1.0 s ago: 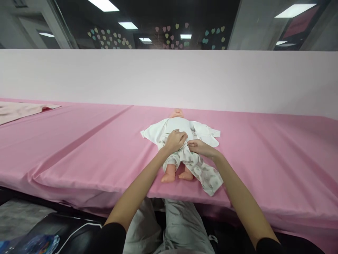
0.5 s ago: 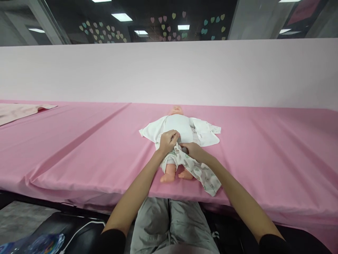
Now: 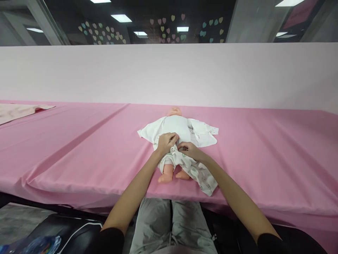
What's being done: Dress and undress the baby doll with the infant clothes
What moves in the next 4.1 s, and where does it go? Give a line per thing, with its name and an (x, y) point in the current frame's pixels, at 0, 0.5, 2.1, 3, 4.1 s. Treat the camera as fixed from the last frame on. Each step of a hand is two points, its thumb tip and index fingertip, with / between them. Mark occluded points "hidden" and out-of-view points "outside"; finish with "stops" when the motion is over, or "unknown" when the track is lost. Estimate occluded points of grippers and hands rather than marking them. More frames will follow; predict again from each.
white patterned baby pants: (187, 162) (187, 161) (182, 157) (183, 159) (180, 158)
left hand: (178, 136)/(181, 140) (182, 142)/(180, 143) (177, 148)/(176, 146) (181, 143)/(182, 144) (178, 143)/(184, 138)
right hand: (178, 153)/(176, 152) (182, 141)/(184, 140) (185, 136)/(185, 140) (180, 145)/(180, 142) (181, 148)/(180, 139)

